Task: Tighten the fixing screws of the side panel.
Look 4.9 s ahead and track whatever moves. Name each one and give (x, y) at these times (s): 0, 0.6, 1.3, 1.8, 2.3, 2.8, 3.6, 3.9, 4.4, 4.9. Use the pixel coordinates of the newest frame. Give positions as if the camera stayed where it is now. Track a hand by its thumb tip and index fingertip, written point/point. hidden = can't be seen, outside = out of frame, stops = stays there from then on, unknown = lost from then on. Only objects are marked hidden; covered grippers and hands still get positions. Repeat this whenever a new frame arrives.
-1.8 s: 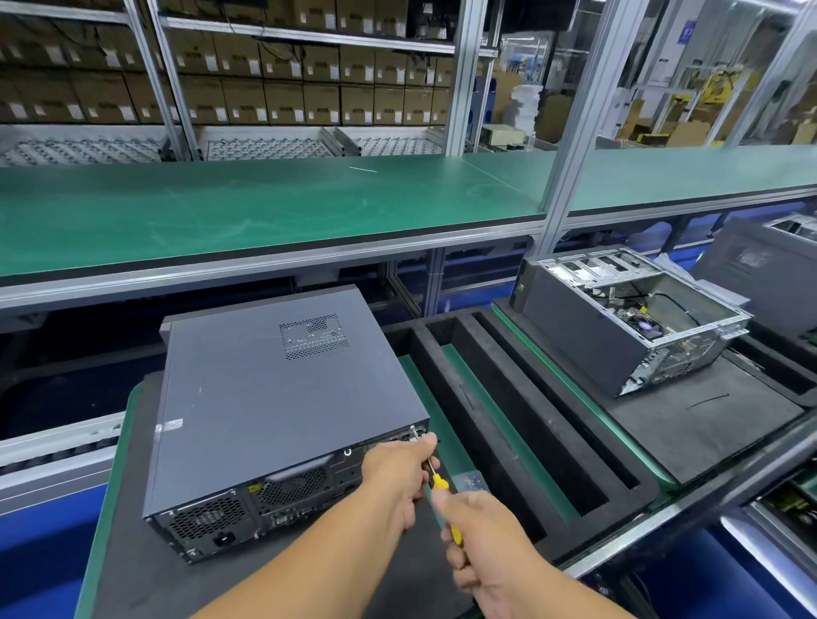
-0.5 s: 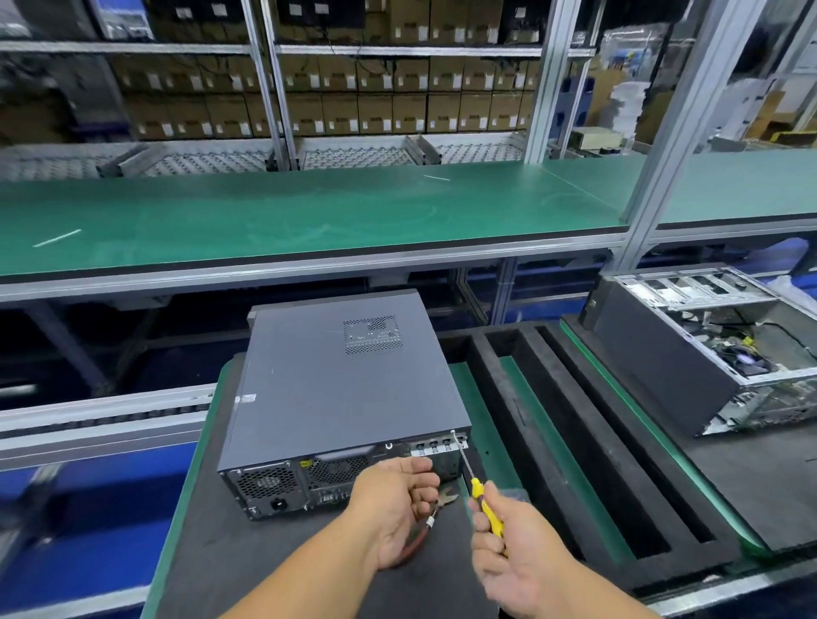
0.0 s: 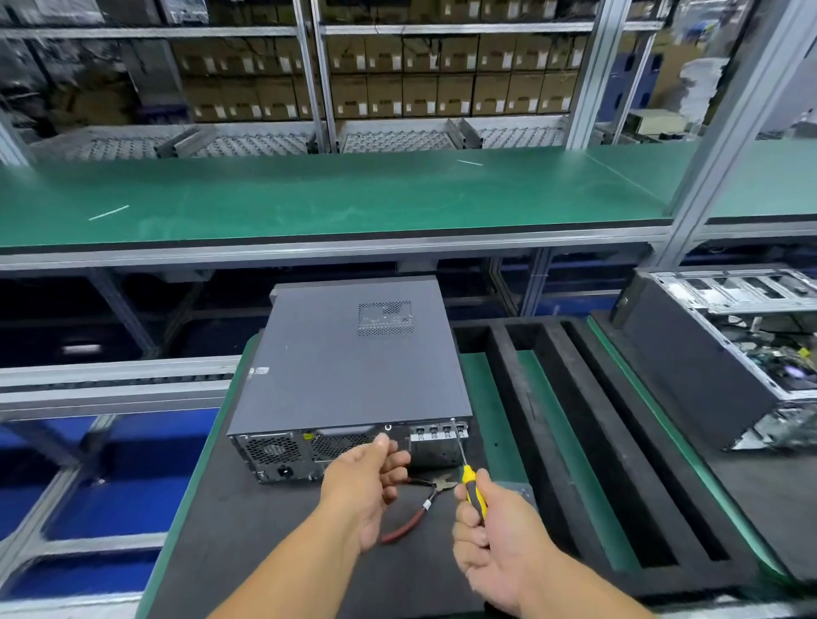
yellow-handled screwdriver: (470, 480) (347, 491) (312, 504) (309, 499) (305, 495) (293, 508) stops
left hand: (384, 440)/(396, 448) (321, 437)/(322, 442) (304, 440)/(305, 448) (304, 434)/(315, 440) (300, 437)/(317, 440) (299, 457)/(314, 463) (310, 447)/(300, 467) (304, 446)/(316, 467) (311, 445)/(303, 467) (306, 443)/(301, 465)
right hand: (475, 472)/(454, 496) (351, 490)/(355, 522) (313, 505)/(314, 535) (317, 491)/(300, 522) (315, 487)/(293, 518) (286, 487)/(273, 516) (278, 487)/(273, 509) (294, 498)/(259, 514) (298, 492)/(258, 512) (309, 479)/(264, 507)

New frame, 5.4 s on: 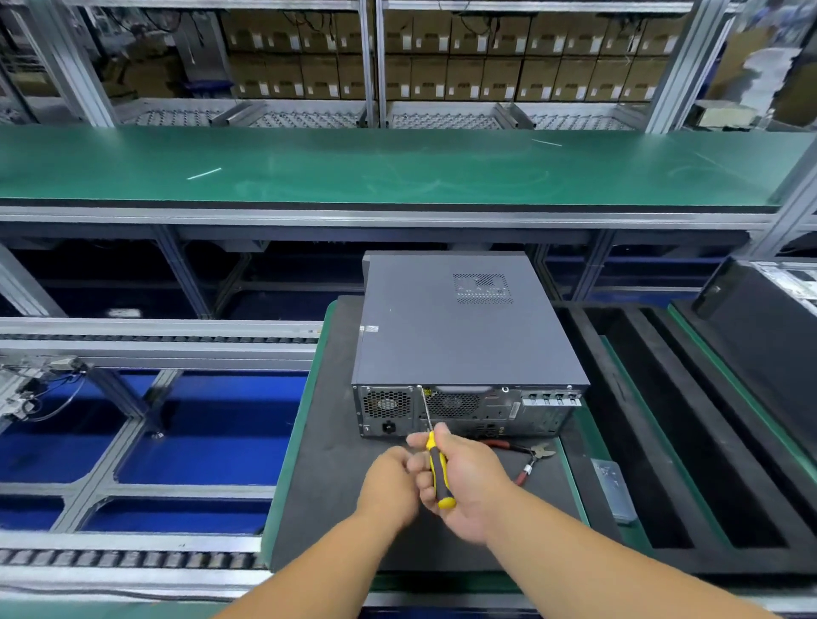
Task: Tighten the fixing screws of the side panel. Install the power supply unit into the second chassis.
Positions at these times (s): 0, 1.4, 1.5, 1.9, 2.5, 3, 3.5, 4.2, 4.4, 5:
yellow-handled screwdriver: (435, 457) (317, 533) (316, 561) (329, 548) (421, 394) (597, 438) (708, 401) (641, 481) (634, 484) (589, 494)
red-handled cutting pliers: (521, 457) (305, 552) (299, 581) (315, 567) (404, 405) (600, 389) (689, 418) (653, 489) (646, 490) (571, 483)
open computer chassis: (766, 338) (766, 338) (766, 338) (766, 338) (766, 338) (766, 338) (766, 338) (637, 335) (597, 333) (509, 331)
left hand: (412, 472)/(421, 479) (261, 593)/(245, 610) outside outside (385, 376)/(410, 390) (602, 355)/(634, 376) (652, 343)/(666, 343) (615, 363)/(625, 361) (594, 370)/(588, 377) (571, 394)/(529, 390)
right hand: (437, 428)/(411, 446) (290, 580)/(308, 566) (285, 610)/(310, 592) (309, 593)/(331, 579) (387, 417)/(392, 414) (597, 355)/(582, 370) (698, 389)/(687, 398) (675, 494)/(654, 479) (664, 490)/(642, 471) (588, 492)/(580, 468)

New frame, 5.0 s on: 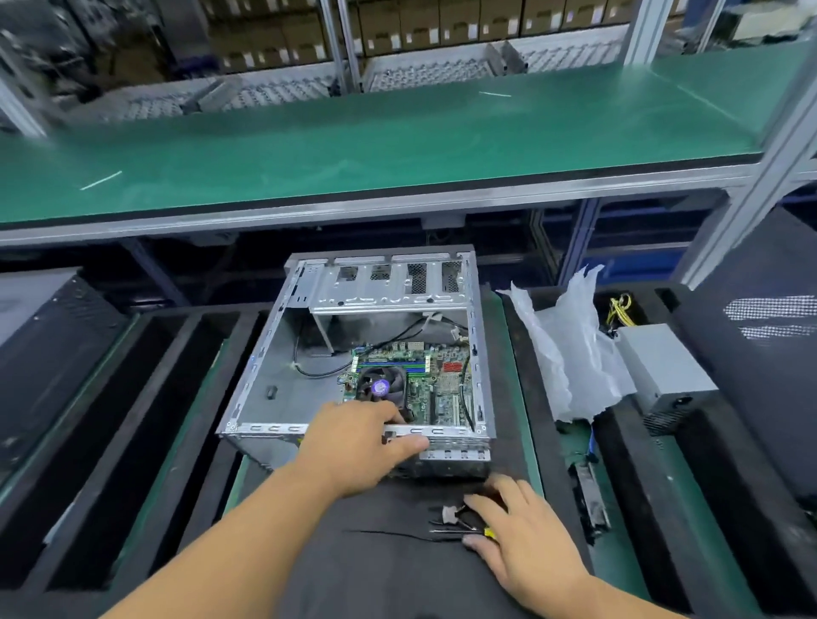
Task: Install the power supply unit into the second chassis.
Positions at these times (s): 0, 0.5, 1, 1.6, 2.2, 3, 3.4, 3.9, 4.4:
yellow-handled screwdriver: (485, 534) (416, 521) stops
red-handled cutting pliers: (470, 518) (404, 510) stops
open computer chassis: (370, 357) (292, 362) (276, 359) stops
black cooling fan: (590, 495) (543, 485) (502, 476) (504, 451) (347, 347) (310, 386) (313, 394) (309, 401) (305, 407)
grey power supply unit: (664, 374) (664, 374) (664, 374) (664, 374) (664, 374) (664, 374) (664, 374) (578, 359) (587, 352)
left hand: (426, 438)/(399, 424) (340, 438)/(316, 425) (332, 443)/(299, 431) (346, 435)/(303, 432) (283, 376)/(290, 369) (283, 385)/(284, 382) (308, 386)/(295, 405) (379, 346)/(382, 332) (455, 347)/(460, 333)
right hand: (467, 541)/(471, 506) (458, 496)/(453, 478) (514, 493)/(511, 454) (512, 460)/(525, 430) (381, 330)/(363, 297) (337, 373)/(328, 358) (332, 374)/(325, 371) (563, 383)/(601, 357) (583, 354)/(618, 324)

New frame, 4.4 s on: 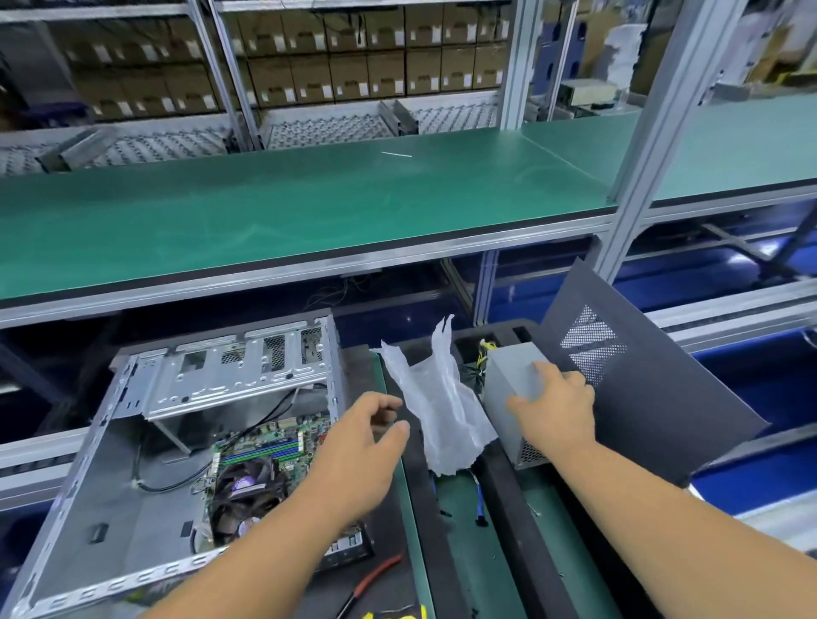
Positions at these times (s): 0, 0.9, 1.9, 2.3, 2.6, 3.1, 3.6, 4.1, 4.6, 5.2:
grey power supply unit: (521, 402) (102, 398) (15, 496) (101, 489) (113, 491) (121, 493) (119, 490) (119, 500) (116, 505) (103, 506)
left hand: (402, 423)/(404, 407) (19, 450)/(10, 397) (32, 537)/outside (102, 515)/(49, 508) (139, 521)/(69, 517) (157, 524)/(76, 471) (149, 509)/(78, 464) (69, 506)/(74, 461) (85, 511)/(94, 495) (36, 508)/(92, 510)
right hand: (515, 401)/(539, 367) (210, 413)/(184, 406) (186, 423)/(199, 384) (173, 447)/(178, 441) (135, 476)/(137, 475) (134, 504)/(148, 472) (153, 486)/(148, 463) (122, 500)/(168, 430) (124, 507)/(158, 434) (88, 573)/(111, 453)

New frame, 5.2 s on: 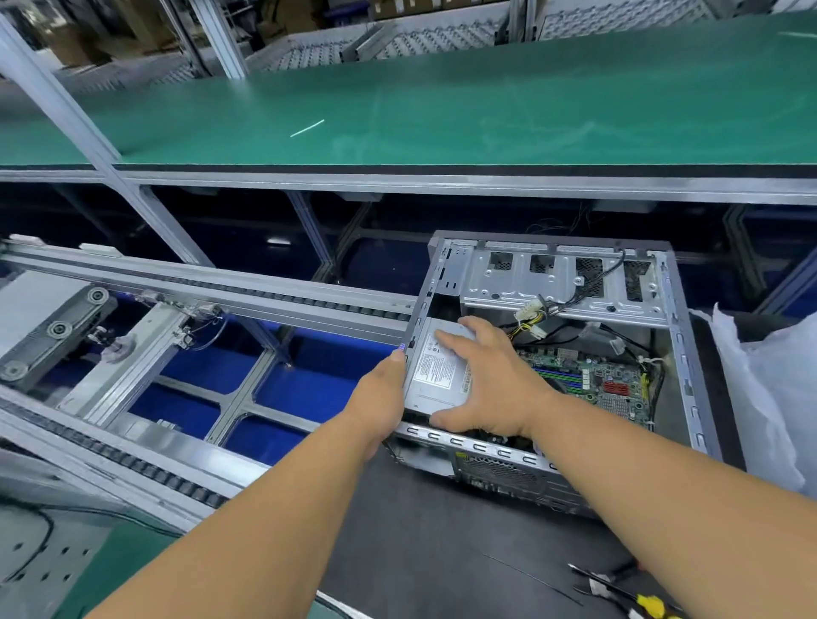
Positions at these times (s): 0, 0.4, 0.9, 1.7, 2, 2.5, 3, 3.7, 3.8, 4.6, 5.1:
grey power supply unit: (439, 370) (441, 369) (444, 372) (442, 371) (442, 372) (442, 372) (432, 372) (433, 385) stops
left hand: (396, 350)/(427, 368) (404, 359)/(422, 367) (421, 368)/(426, 365) (417, 367)/(423, 360) (413, 364)/(422, 356) (419, 367)/(423, 361) (440, 384)/(426, 370) (402, 354)/(421, 369) (401, 353)/(421, 370) (419, 404)/(411, 370) outside/(678, 592)
right hand: (433, 421)/(443, 326) (433, 417)/(437, 329) (450, 367)/(469, 324) (451, 363)/(462, 325) (453, 368)/(470, 319) (453, 259)/(462, 289) (434, 293)/(444, 318) (447, 336)/(443, 347) (449, 338)/(455, 360) (608, 435)/(579, 419) outside

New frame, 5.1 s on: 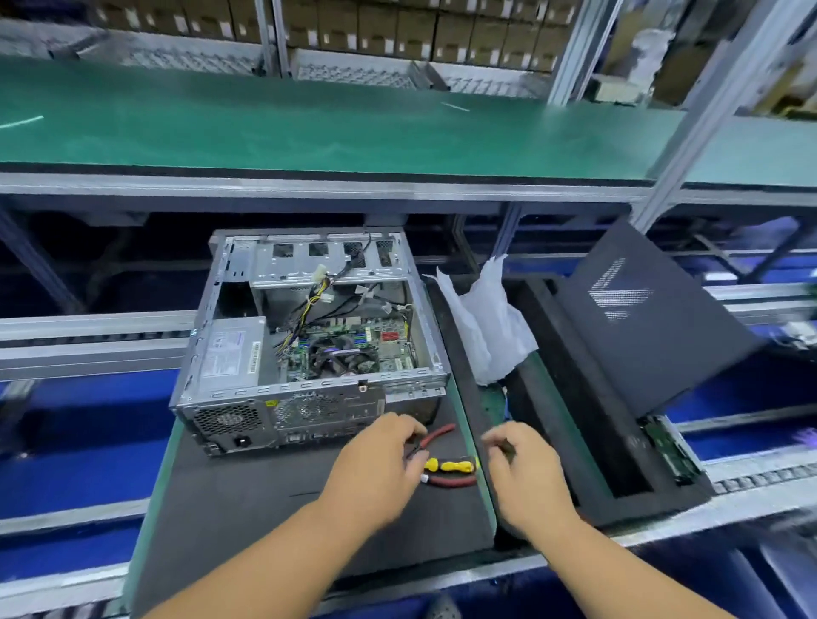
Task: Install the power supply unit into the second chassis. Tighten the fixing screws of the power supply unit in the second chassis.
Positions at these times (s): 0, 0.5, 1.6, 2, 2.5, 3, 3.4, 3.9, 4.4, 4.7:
yellow-handled screwdriver: (439, 466) (451, 468) (515, 404) (508, 407) (561, 404) (538, 412) (518, 420) (526, 420) (567, 404) (576, 401)
left hand: (425, 449)/(427, 428) (432, 463)/(437, 458) (465, 437)/(475, 427) (462, 444)/(467, 431) (500, 406)/(501, 416) (466, 433)/(472, 424) (454, 445)/(455, 437) (465, 441)/(461, 432) (497, 422)/(495, 419) (511, 411)/(517, 412)
right hand: (496, 452)/(481, 445) (546, 480)/(535, 474) (521, 408)/(518, 400) (513, 408)/(507, 404) (573, 402)/(571, 394) (544, 413)/(538, 406) (522, 421)/(516, 415) (530, 424)/(527, 416) (577, 402)/(578, 393) (587, 400)/(586, 389)

